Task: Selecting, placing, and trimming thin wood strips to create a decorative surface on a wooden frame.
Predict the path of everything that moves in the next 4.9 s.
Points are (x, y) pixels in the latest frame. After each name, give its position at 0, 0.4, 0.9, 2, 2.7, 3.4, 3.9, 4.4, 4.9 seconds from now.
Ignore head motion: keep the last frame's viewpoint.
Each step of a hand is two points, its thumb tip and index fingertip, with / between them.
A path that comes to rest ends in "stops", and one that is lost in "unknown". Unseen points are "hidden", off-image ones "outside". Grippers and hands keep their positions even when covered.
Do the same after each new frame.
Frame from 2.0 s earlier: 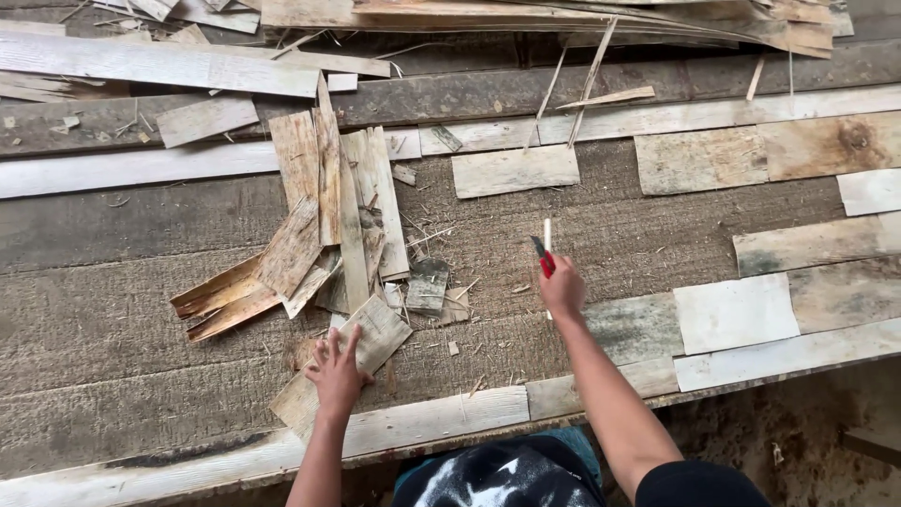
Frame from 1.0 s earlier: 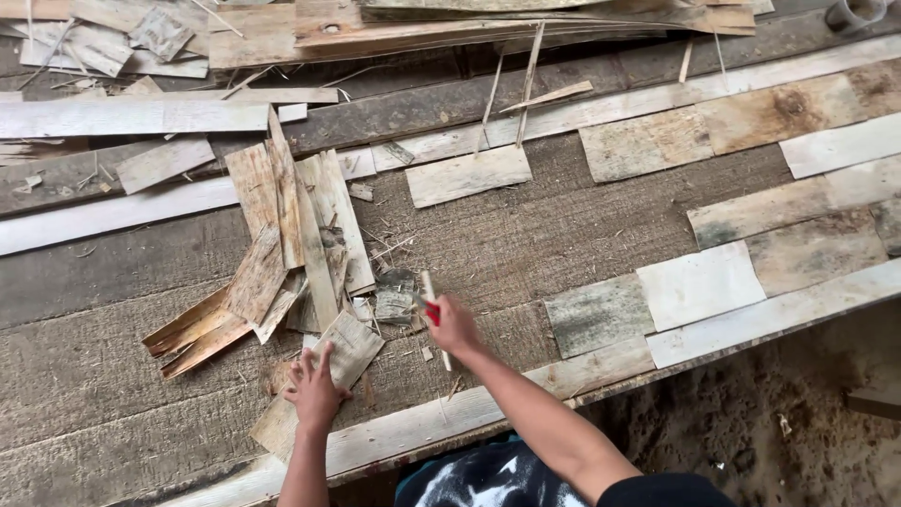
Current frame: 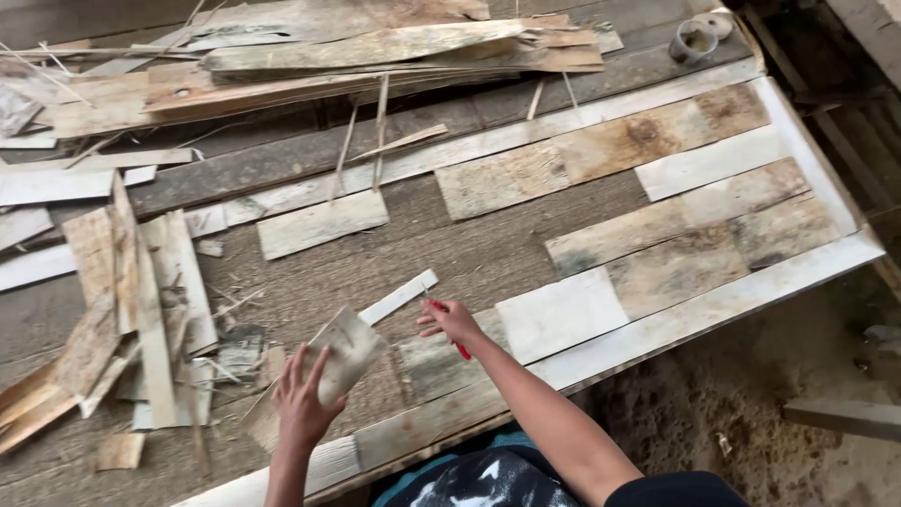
red utility knife: (448, 321) (531, 333) (557, 330) (605, 278) (595, 253) (593, 253) (590, 251) (585, 253) (583, 243)
wide beige rectangular veneer piece: (314, 383) (455, 345) (477, 339) (513, 284) (512, 263) (510, 263) (510, 263) (501, 264) (507, 275)
left hand: (345, 401)/(329, 348) (471, 370)/(463, 317) (458, 346)/(401, 321) (479, 312)/(448, 295) (483, 291)/(447, 277) (479, 290)/(445, 277) (483, 286)/(449, 275) (463, 291)/(430, 280) (461, 298)/(432, 286)
right hand: (422, 302)/(420, 311) (496, 319)/(503, 320) (528, 312)/(546, 317) (576, 272)/(580, 264) (568, 252)/(574, 238) (565, 252)/(570, 244) (564, 252)/(572, 239) (557, 258)/(561, 244) (550, 252)/(570, 237)

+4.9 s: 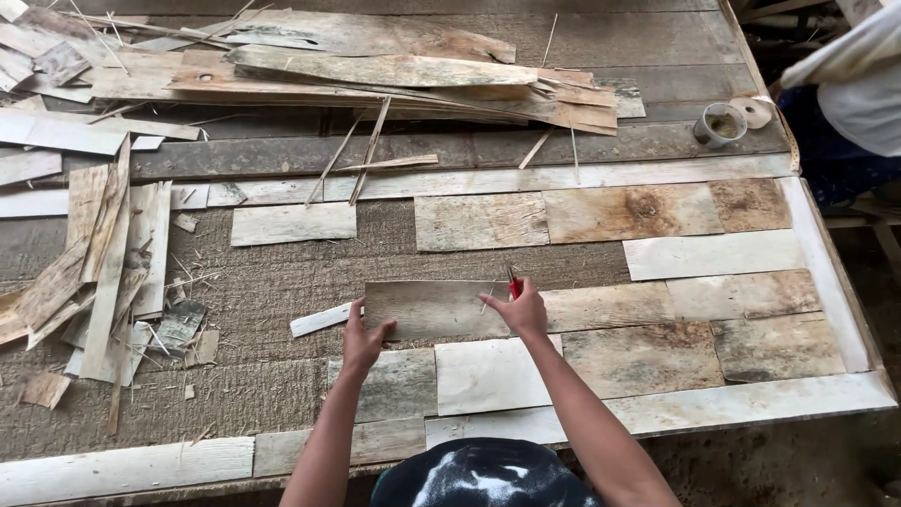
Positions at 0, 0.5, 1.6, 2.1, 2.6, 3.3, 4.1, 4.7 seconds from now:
red utility knife: (520, 297) (521, 311) (530, 306) (504, 314) (508, 313) (508, 317) (509, 311) (515, 318)
wide beige rectangular veneer piece: (438, 310) (427, 314) (410, 309) (412, 314) (422, 308) stops
left hand: (389, 321)/(366, 301) (376, 326)/(352, 306) (362, 329)/(337, 314) (363, 334)/(340, 316) (373, 326)/(350, 312) (386, 325)/(358, 309) stops
right hand: (480, 298)/(511, 288) (499, 305)/(506, 293) (514, 297)/(514, 292) (472, 305)/(482, 296) (477, 315)/(490, 300) (478, 321)/(494, 295) (470, 316)/(499, 295) (495, 301)/(497, 295)

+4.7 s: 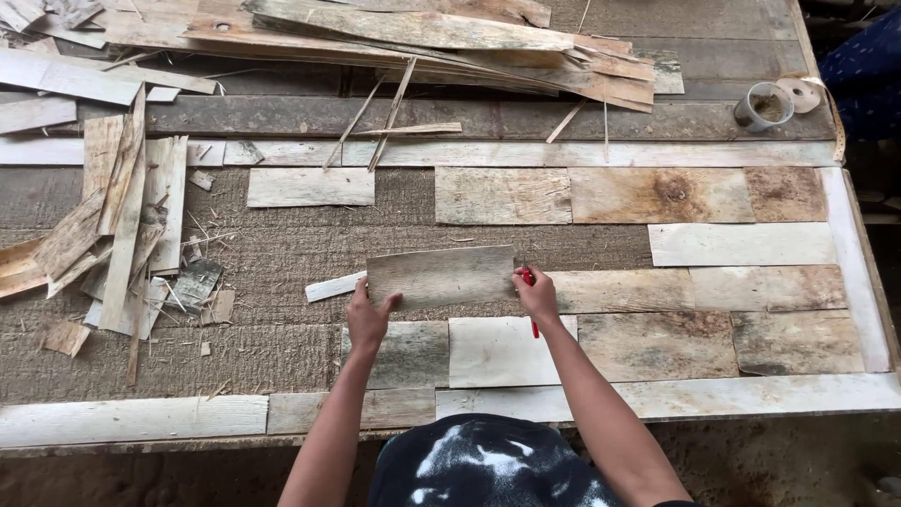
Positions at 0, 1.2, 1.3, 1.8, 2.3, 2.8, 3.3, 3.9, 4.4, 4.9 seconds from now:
red utility knife: (531, 296) (535, 298) (535, 300) (540, 303) (541, 307) (541, 307) (541, 301) (502, 328) stops
wide beige rectangular veneer piece: (441, 277) (442, 281) (443, 283) (454, 291) (456, 294) (456, 296) (445, 282) (442, 274) stops
left hand: (401, 295)/(372, 280) (411, 304)/(376, 282) (413, 305)/(379, 282) (420, 307)/(389, 285) (419, 311)/(393, 287) (419, 314)/(393, 290) (407, 303)/(395, 286) (436, 366)/(436, 317) (431, 367)/(430, 317) (433, 362)/(428, 326)
right hand: (511, 278)/(513, 272) (517, 281)/(520, 276) (513, 285)/(519, 278) (521, 294)/(525, 289) (521, 302)/(525, 295) (523, 303)/(526, 294) (525, 294)/(524, 286) (493, 359)/(492, 311) stops

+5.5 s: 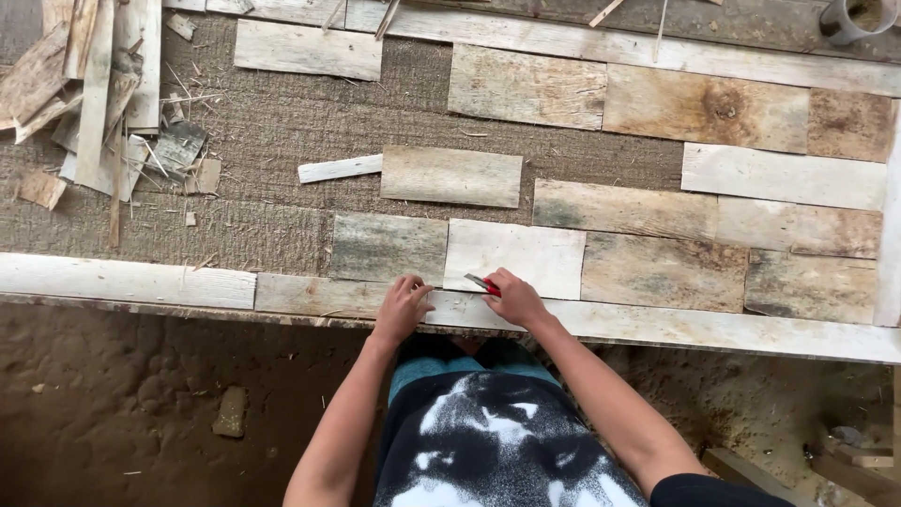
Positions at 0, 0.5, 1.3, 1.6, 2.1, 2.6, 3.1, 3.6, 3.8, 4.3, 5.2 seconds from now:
red utility knife: (491, 289) (492, 302) (500, 303) (500, 303) (500, 301) (506, 289) (518, 270) (524, 239) (524, 219) (513, 171) (515, 164)
left hand: (432, 307)/(430, 291) (432, 296)/(430, 295) (433, 291)/(429, 292) (433, 292)/(430, 293) (433, 291)/(431, 293) (438, 287)/(433, 285) (437, 277)/(434, 269) (416, 251)/(412, 248) (395, 229)/(390, 224) (358, 182)/(356, 157) (360, 173)/(357, 168)
right hand: (485, 300)/(485, 286) (485, 313)/(486, 301) (493, 312)/(495, 302) (494, 312)/(495, 303) (493, 310)/(494, 301) (498, 296)/(499, 289) (505, 285)/(512, 264) (513, 236)/(517, 242) (514, 216)/(516, 222) (498, 183)/(510, 160) (492, 186)/(516, 146)

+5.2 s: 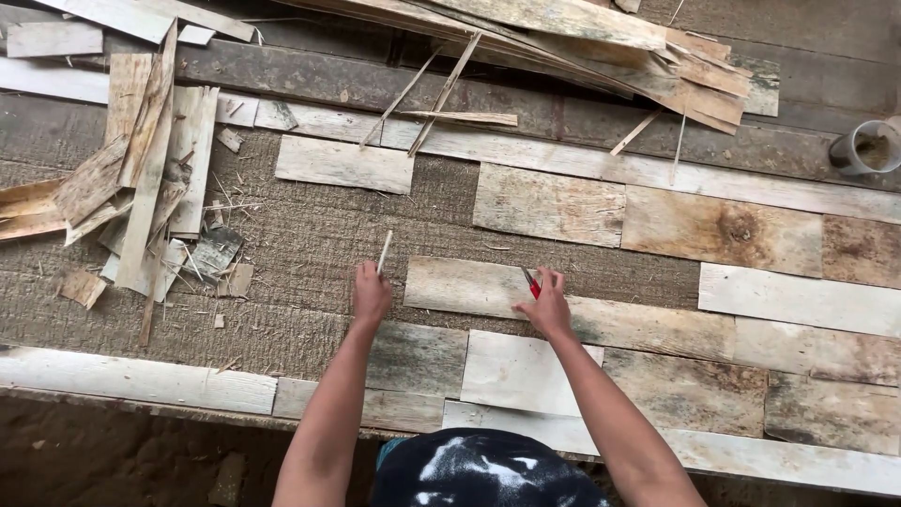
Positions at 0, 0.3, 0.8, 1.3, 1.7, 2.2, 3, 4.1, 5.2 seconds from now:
red utility knife: (535, 289) (540, 291) (543, 295) (550, 308) (554, 308) (552, 310) (504, 250) (547, 274) (561, 310)
narrow white wood strip: (377, 272) (397, 275) (402, 279) (400, 278) (398, 277) (398, 276) (409, 296) (406, 297) (383, 267)
left hand: (383, 280)/(380, 275) (400, 289)/(402, 282) (405, 290)/(413, 280) (404, 289)/(412, 277) (400, 288)/(409, 276) (401, 291)/(411, 282) (420, 301)/(430, 278) (424, 308)/(419, 270) (411, 279)/(396, 259)
right hand: (512, 309)/(537, 270) (517, 309)/(541, 274) (524, 304)/(540, 286) (526, 301)/(539, 285) (536, 297)/(539, 287) (537, 296)/(537, 290) (499, 255)/(502, 251) (527, 258)/(530, 265) (543, 283)/(542, 298)

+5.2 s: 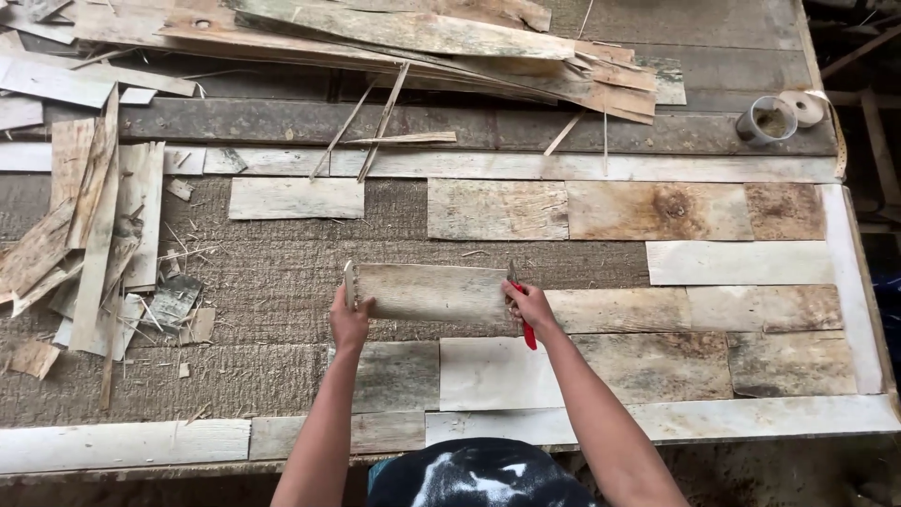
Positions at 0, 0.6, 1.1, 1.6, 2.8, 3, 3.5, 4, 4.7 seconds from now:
red utility knife: (522, 306) (527, 302) (494, 300) (463, 292) (423, 228) (413, 219) (397, 206) (414, 232) (437, 279)
narrow white wood strip: (349, 293) (354, 293) (332, 266) (369, 282) (389, 291) (388, 293) (391, 294) (388, 292) (384, 290)
wide beige rectangular veneer piece: (432, 294) (437, 300) (407, 286) (397, 247) (388, 241) stops
left hand: (376, 299)/(359, 282) (379, 299)/(365, 279) (347, 267)/(339, 250) (382, 273)/(382, 264) (397, 293)/(413, 274) (398, 294)/(413, 274) (400, 295)/(415, 275) (397, 292)/(414, 274) (391, 294)/(414, 272)
right hand: (501, 282)/(504, 297) (507, 283)/(510, 289) (471, 295)/(471, 292) (441, 290)/(444, 286) (415, 243)/(422, 242) (405, 236)/(417, 235) (390, 222)/(403, 221) (411, 247)/(422, 247) (429, 296)/(439, 298)

